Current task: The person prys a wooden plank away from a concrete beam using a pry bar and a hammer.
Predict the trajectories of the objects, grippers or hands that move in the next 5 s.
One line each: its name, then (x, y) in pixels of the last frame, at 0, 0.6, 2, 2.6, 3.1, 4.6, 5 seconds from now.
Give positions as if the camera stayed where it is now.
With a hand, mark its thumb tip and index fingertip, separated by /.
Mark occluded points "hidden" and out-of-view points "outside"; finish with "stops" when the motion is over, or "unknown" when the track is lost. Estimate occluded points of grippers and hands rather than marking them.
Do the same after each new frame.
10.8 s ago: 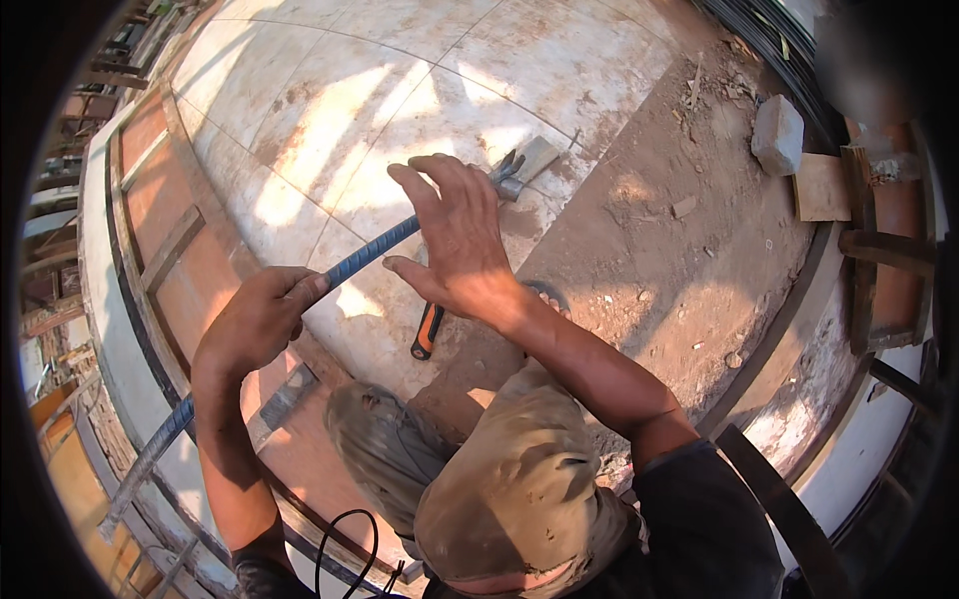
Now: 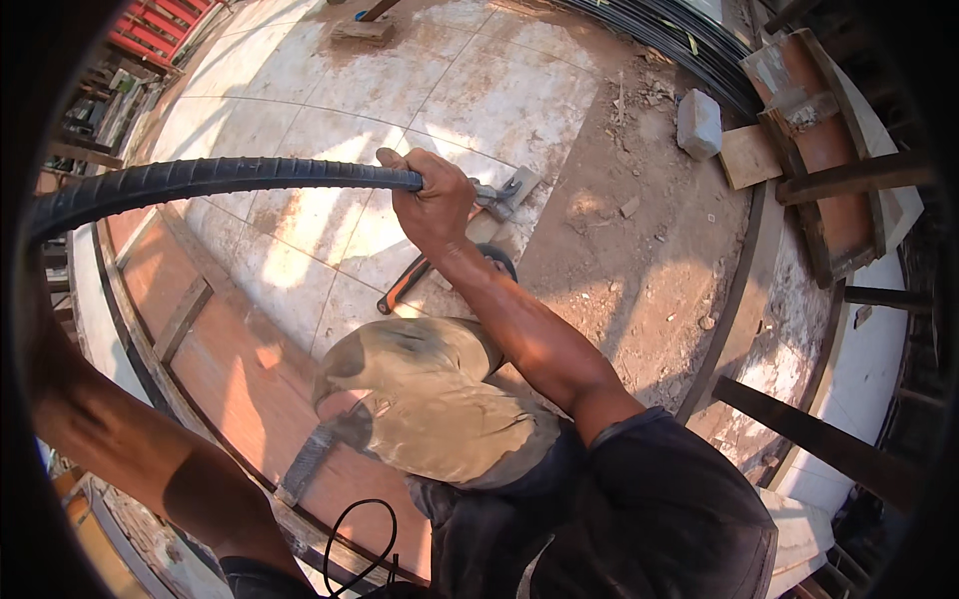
blue steel pry bar: (285, 174) (314, 260) (344, 331) (348, 349) (351, 343) (362, 389) (398, 381)
right hand: (381, 160)/(413, 186) (336, 229)/(370, 238) (343, 340)/(352, 319) (356, 327)/(368, 315) (349, 321)/(366, 308) (375, 344)/(393, 321) (407, 354)/(419, 326)

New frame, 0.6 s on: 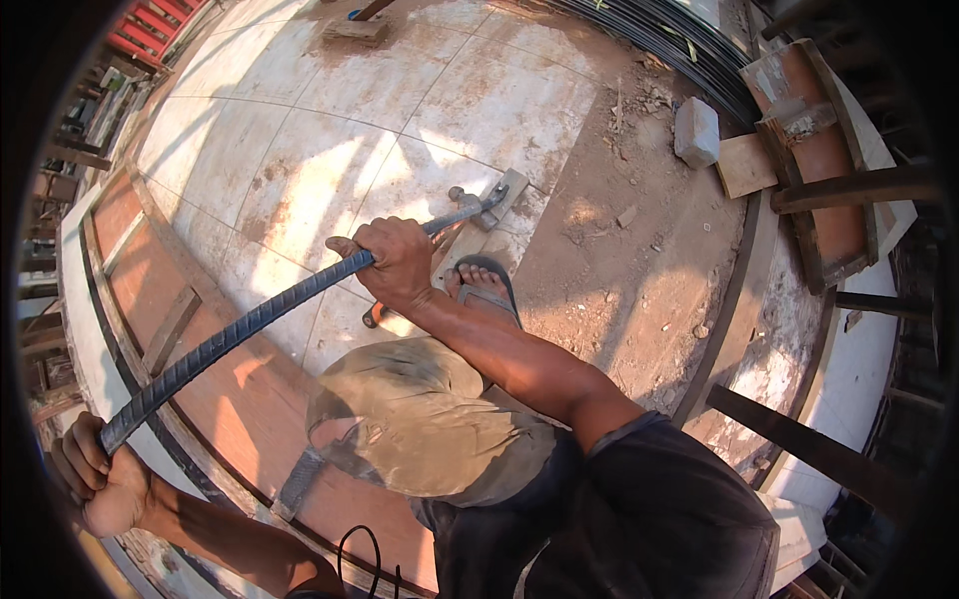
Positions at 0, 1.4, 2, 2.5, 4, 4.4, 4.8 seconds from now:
blue steel pry bar: (312, 285) (340, 348) (345, 365) (348, 360) (362, 410) (400, 402) (463, 371)
right hand: (333, 247)/(368, 256) (340, 358)/(348, 337) (352, 343)/(364, 331) (346, 338)/(363, 324) (373, 361)/(391, 338) (406, 372)/(418, 343) (480, 362)/(465, 343)

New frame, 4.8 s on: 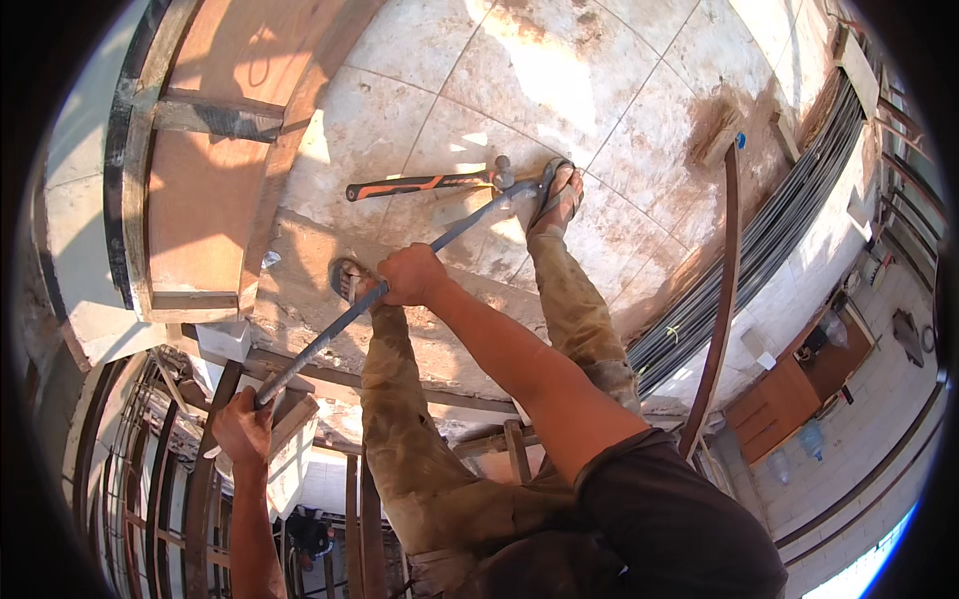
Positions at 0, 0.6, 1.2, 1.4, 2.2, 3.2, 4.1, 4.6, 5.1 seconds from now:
blue steel pry bar: (375, 295) (355, 281) (365, 256) (358, 261) (357, 267) (380, 284) (396, 293) (374, 319) (388, 302)
orange and black claw hammer: (435, 181) (435, 181) (435, 181) (435, 181) (435, 181) (435, 181) (423, 185) (461, 238) (441, 219)
left hand: (265, 406)/(250, 404) (251, 369)/(236, 375) (257, 357)/(246, 358) (252, 333)/(240, 337) (267, 348)/(258, 355) (302, 372)/(297, 383) (314, 421)/(308, 431) (299, 467)/(283, 475) (297, 455)/(283, 464)
right hand: (383, 298)/(394, 278) (368, 275)/(390, 264) (370, 285)/(390, 277) (374, 262)/(393, 256) (363, 266)/(386, 253) (393, 284)/(405, 268) (431, 186)/(422, 175) (467, 212)/(462, 210) (452, 204)/(449, 199)

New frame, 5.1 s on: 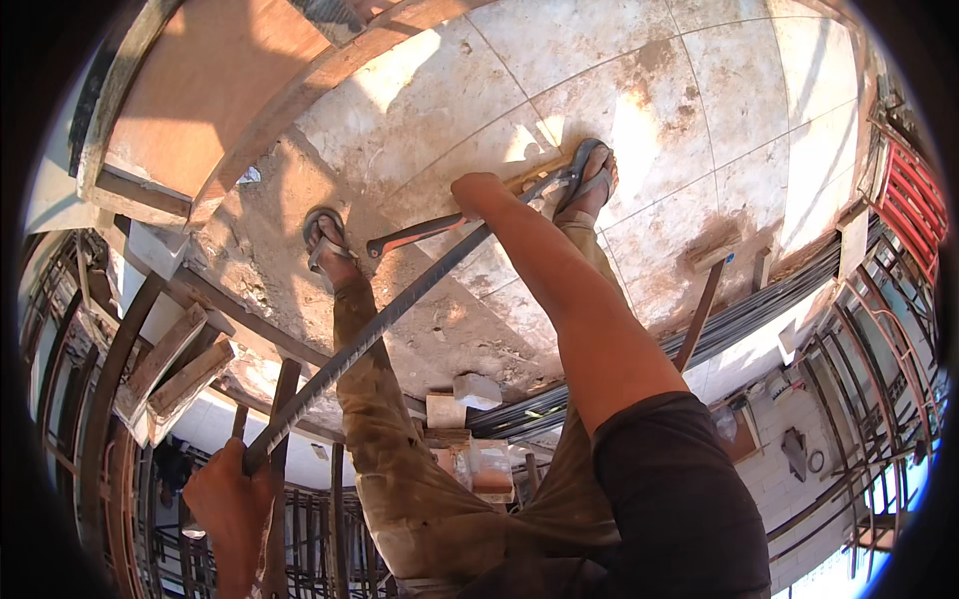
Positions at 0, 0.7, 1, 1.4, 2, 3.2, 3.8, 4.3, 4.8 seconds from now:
blue steel pry bar: (402, 304) (385, 306) (387, 315) (425, 284) (422, 286) (393, 247) (372, 223) (386, 212) (402, 256)
orange and black claw hammer: (454, 220) (456, 204) (451, 203) (446, 208) (452, 200) (547, 154) stops
left hand: (253, 458)/(238, 469) (245, 450)/(226, 462) (242, 486)/(222, 498) (233, 520)/(206, 530) (260, 545)/(216, 512) (199, 401)/(182, 408) (230, 287)/(227, 290) (262, 257)/(258, 258) (288, 328)/(282, 334)
right hand: (470, 209)/(467, 202) (490, 205)/(488, 210) (484, 196)/(483, 203) (497, 192)/(513, 215) (511, 209)/(522, 219) (485, 182)/(454, 190) (466, 172)/(443, 188) (448, 170)/(429, 184) (449, 208)/(444, 221)

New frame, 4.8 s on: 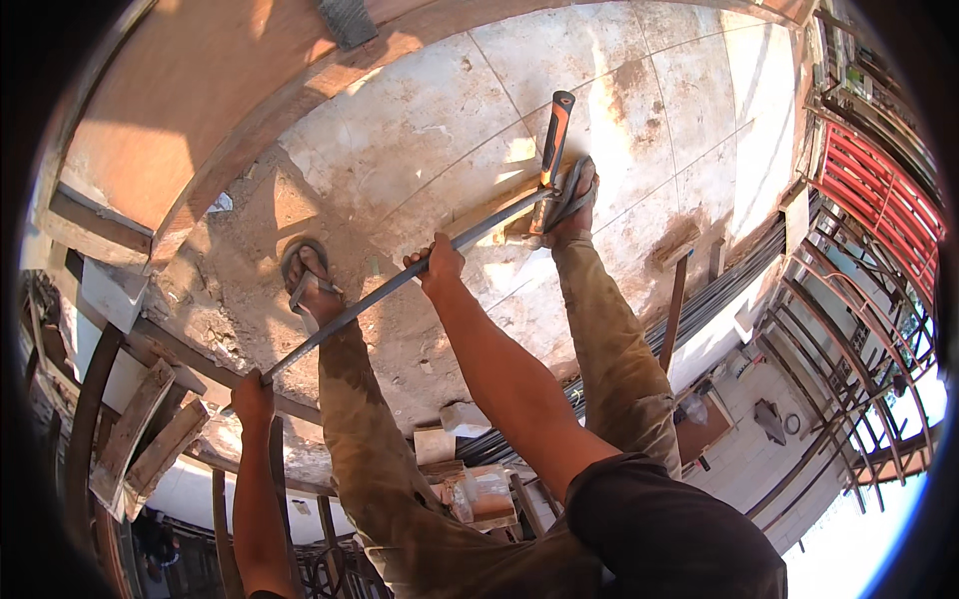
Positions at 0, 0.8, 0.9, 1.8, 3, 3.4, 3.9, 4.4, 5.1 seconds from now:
blue steel pry bar: (390, 285) (367, 223) (378, 220) (385, 251) (363, 226) (406, 277) (453, 337) (438, 377) (388, 320)
orange and black claw hammer: (548, 169) (548, 169) (545, 172) (488, 216) (521, 214) (543, 223) stops
left hand: (267, 378)/(260, 385) (217, 280)/(210, 285) (227, 271)/(220, 275) (130, 436)/(109, 417) (210, 291)/(200, 294) (272, 386)/(257, 389) (336, 525)/(328, 536) (377, 597)/outside (503, 532)/(507, 558)
right hand: (438, 230)/(434, 243) (476, 218)/(485, 221) (521, 226)/(538, 225) (450, 268)/(460, 265) (497, 233)/(523, 234) (549, 194)/(518, 198) (619, 156)/(589, 147) (550, 158)/(539, 159) (488, 369)/(457, 355)

